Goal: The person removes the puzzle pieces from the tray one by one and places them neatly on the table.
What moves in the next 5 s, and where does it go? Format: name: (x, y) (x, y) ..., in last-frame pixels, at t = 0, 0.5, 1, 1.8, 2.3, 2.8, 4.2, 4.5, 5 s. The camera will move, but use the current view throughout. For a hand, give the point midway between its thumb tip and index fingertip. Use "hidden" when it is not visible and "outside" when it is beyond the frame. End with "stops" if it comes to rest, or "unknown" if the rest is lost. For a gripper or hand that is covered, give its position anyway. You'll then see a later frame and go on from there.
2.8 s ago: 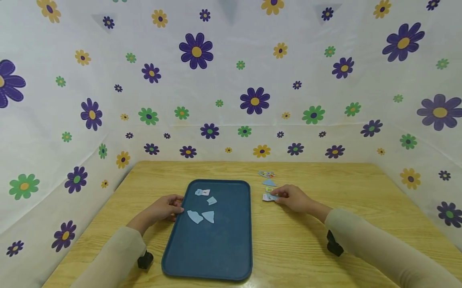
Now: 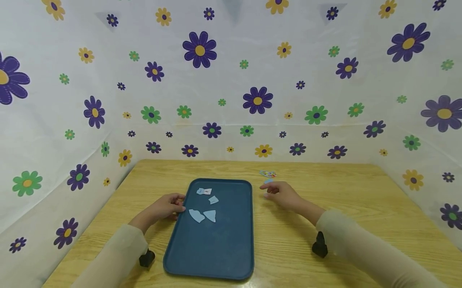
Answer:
small squarish light blue puzzle piece: (214, 200) (214, 200) (214, 200) (214, 200) (213, 201) (213, 200) (229, 196) (241, 196) (260, 196)
right hand: (263, 190) (244, 192) (224, 196) (214, 196) (213, 198) (213, 198) (229, 194) (239, 195) (258, 196)

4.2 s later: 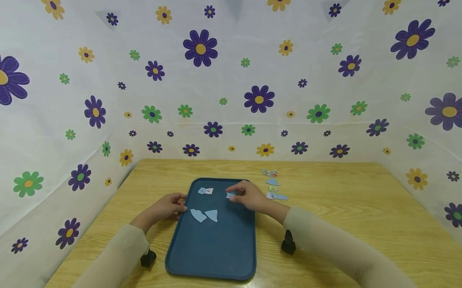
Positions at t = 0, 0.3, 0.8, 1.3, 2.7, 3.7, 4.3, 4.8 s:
small squarish light blue puzzle piece: (231, 195) (242, 196) (262, 196) (273, 201) (274, 205) stops
right hand: (230, 194) (240, 194) (260, 195) (272, 200) (272, 203) (271, 201) (247, 191) (224, 187)

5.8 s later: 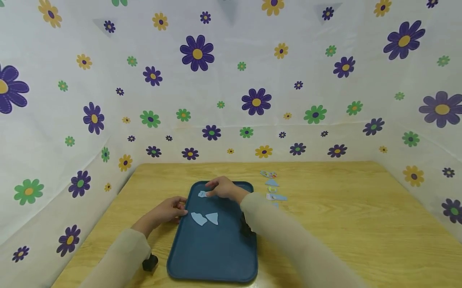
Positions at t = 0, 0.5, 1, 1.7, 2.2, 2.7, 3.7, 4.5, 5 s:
blue and pink patterned puzzle piece: (205, 194) (205, 194) (205, 194) (205, 192) (210, 195) (222, 199) (260, 208) (276, 214) (276, 216)
right hand: (208, 189) (206, 193) (206, 193) (207, 192) (212, 193) (223, 198) (260, 206) (275, 211) (274, 213)

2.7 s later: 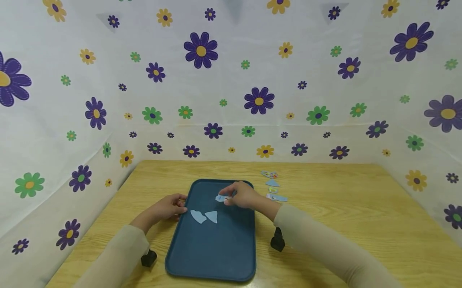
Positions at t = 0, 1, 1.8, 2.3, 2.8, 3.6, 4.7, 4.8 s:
blue and pink patterned puzzle piece: (222, 198) (261, 208) (276, 215) stops
right hand: (223, 197) (260, 206) (275, 211) (274, 213) (273, 214) (274, 212) (234, 206) (229, 208)

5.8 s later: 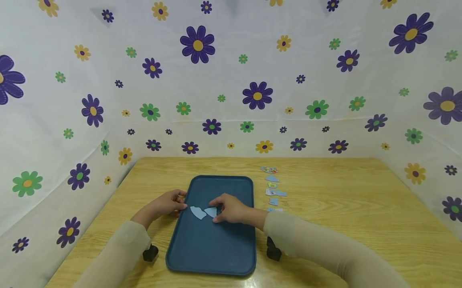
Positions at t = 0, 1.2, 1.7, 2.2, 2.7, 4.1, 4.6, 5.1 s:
triangular light blue puzzle piece: (212, 212) (213, 211) (224, 206) (242, 206) (260, 214) (276, 225) stops
right hand: (214, 211) (213, 211) (224, 205) (241, 206) (260, 214) (275, 224) stops

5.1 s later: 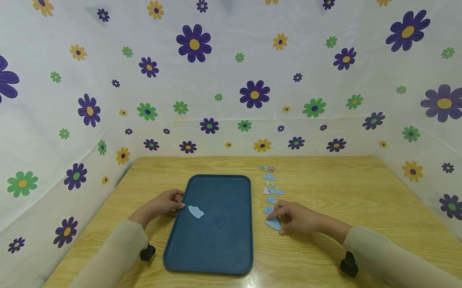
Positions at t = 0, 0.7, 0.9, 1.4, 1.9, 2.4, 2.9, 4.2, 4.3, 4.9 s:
right hand: (272, 224) (273, 223) (272, 223) (272, 219) (257, 209) (235, 203) (215, 204) (195, 207) stops

